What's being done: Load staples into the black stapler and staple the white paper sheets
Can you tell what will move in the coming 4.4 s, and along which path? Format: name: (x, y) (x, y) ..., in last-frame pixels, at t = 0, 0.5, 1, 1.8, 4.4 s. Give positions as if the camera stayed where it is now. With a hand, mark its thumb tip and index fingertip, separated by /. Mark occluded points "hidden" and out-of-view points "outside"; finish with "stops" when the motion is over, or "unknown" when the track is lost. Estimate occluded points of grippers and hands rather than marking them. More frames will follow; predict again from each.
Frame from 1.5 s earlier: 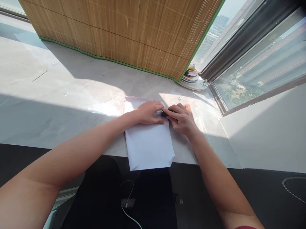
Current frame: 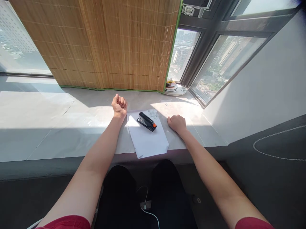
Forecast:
black stapler: (147, 122) (145, 120) (169, 116) (129, 119) (129, 119)
white paper sheets: (147, 134) (147, 135) (168, 131) (129, 132) (129, 132)
left hand: (117, 91)/(117, 103) (117, 90)/(117, 103) (120, 91)/(118, 103) (116, 92)/(115, 104) (106, 90)/(106, 102)
right hand: (166, 116)/(168, 123) (144, 124)/(146, 119) (169, 118)/(171, 116) (159, 111)/(158, 105) unknown

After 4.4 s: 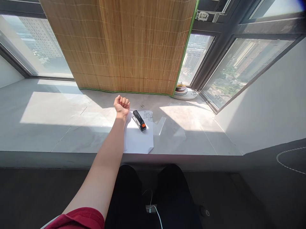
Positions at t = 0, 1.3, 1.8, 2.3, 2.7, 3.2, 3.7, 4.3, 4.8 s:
black stapler: (139, 120) (139, 120) (139, 120) (139, 120) (139, 120) (139, 120) (166, 119) (161, 124) (162, 123)
white paper sheets: (139, 132) (139, 132) (139, 132) (139, 132) (139, 132) (139, 132) (164, 132) stops
left hand: (120, 93)/(119, 104) (120, 93)/(119, 103) (120, 94)/(119, 104) (121, 94)/(119, 104) (120, 94)/(119, 104) (118, 94)/(118, 104) (133, 99)/(129, 108) (147, 119)/(150, 120) (144, 113)/(148, 118)

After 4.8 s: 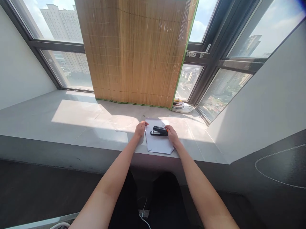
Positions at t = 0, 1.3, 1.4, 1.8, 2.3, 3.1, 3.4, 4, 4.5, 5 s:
black stapler: (160, 131) (142, 131) (150, 128) (159, 133) stops
strip of staples: (144, 115) (144, 115) (144, 115) (144, 115) (144, 115) (144, 115) (144, 115) (144, 115) (145, 120) (145, 125)
strip of staples: hidden hidden (133, 128) (133, 127) hidden hidden (178, 121) stops
left hand: (145, 121)/(148, 126) (132, 120)/(138, 117) (132, 120)/(137, 117) (130, 119)/(136, 116) (130, 118)/(137, 116) (127, 120)/(128, 123) (127, 120)/(128, 123) (140, 117)/(139, 113) (142, 120)/(140, 119) (143, 126)/(146, 128)
right hand: (168, 130)/(164, 129) (148, 133)/(142, 132) (154, 131)/(153, 129) (159, 134)/(163, 133) (135, 128)/(133, 129) (179, 120)/(178, 121) (179, 124)/(179, 123) (178, 132)/(177, 128) (178, 132)/(177, 128) (176, 131)/(174, 131)

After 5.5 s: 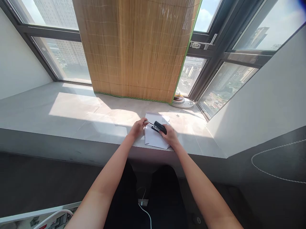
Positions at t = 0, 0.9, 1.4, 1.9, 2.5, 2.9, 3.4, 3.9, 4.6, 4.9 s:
black stapler: (159, 128) (159, 130) (160, 128) (163, 127) (159, 128) (180, 133) stops
white paper sheets: (157, 132) (157, 132) (157, 132) (157, 132) (157, 132) (176, 136) (175, 135) (175, 135) (128, 131) (124, 130)
left hand: (146, 123)/(148, 121) (150, 128)/(151, 128) (146, 126)/(149, 125) (154, 128)/(159, 120) (134, 122)/(133, 119) (134, 122)/(133, 119) (115, 119)/(112, 116) (108, 120)/(103, 118) stops
right hand: (160, 131)/(160, 127) (160, 133)/(159, 128) (162, 131)/(162, 127) (163, 130)/(163, 125) (160, 131)/(160, 127) (178, 136)/(179, 131) (191, 127)/(192, 130) (172, 121)/(173, 117) (128, 116)/(131, 112) (125, 115)/(126, 111)

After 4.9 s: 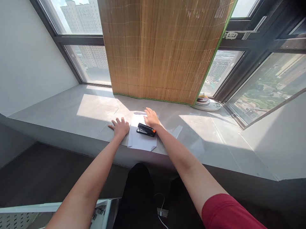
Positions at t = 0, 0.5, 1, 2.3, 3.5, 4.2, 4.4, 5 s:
black stapler: (146, 130) (146, 130) (146, 130) (197, 133) (194, 132) (192, 132) (192, 132) (199, 131)
white paper sheets: (143, 132) (156, 137) (172, 140) (174, 142) (183, 148) stops
left hand: (126, 122)/(123, 118) (126, 122)/(122, 119) (125, 121)/(123, 119) (175, 132)/(174, 124) (189, 147)/(192, 139) stops
right hand: (144, 117)/(145, 112) (156, 126)/(159, 131) (176, 126)/(174, 130) (201, 134)/(196, 126) (197, 134)/(192, 125) (195, 134)/(190, 127) (193, 134)/(188, 128) (203, 133)/(201, 126)

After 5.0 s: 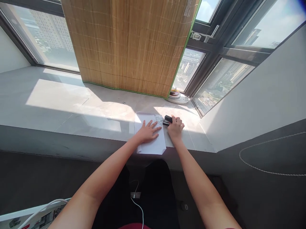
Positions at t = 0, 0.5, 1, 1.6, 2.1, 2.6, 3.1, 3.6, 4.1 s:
black stapler: (168, 121) (174, 120) (164, 120) (148, 125) (146, 124) (121, 121) (142, 121) (150, 127) (150, 127)
left hand: (159, 135)/(162, 128) (157, 128)/(157, 121) (144, 129)/(144, 121) (144, 130)/(141, 119) (127, 110)/(133, 113) (115, 112)/(127, 110) (117, 112)/(121, 109) (125, 110)/(131, 114) unknown
right hand: (171, 123)/(170, 116) (175, 121)/(176, 119) (165, 121)/(165, 117) (157, 123)/(152, 121) (149, 126)/(149, 122) (131, 121)/(124, 120) (145, 123)/(146, 120) (133, 121)/(130, 119) (129, 116)/(127, 119)

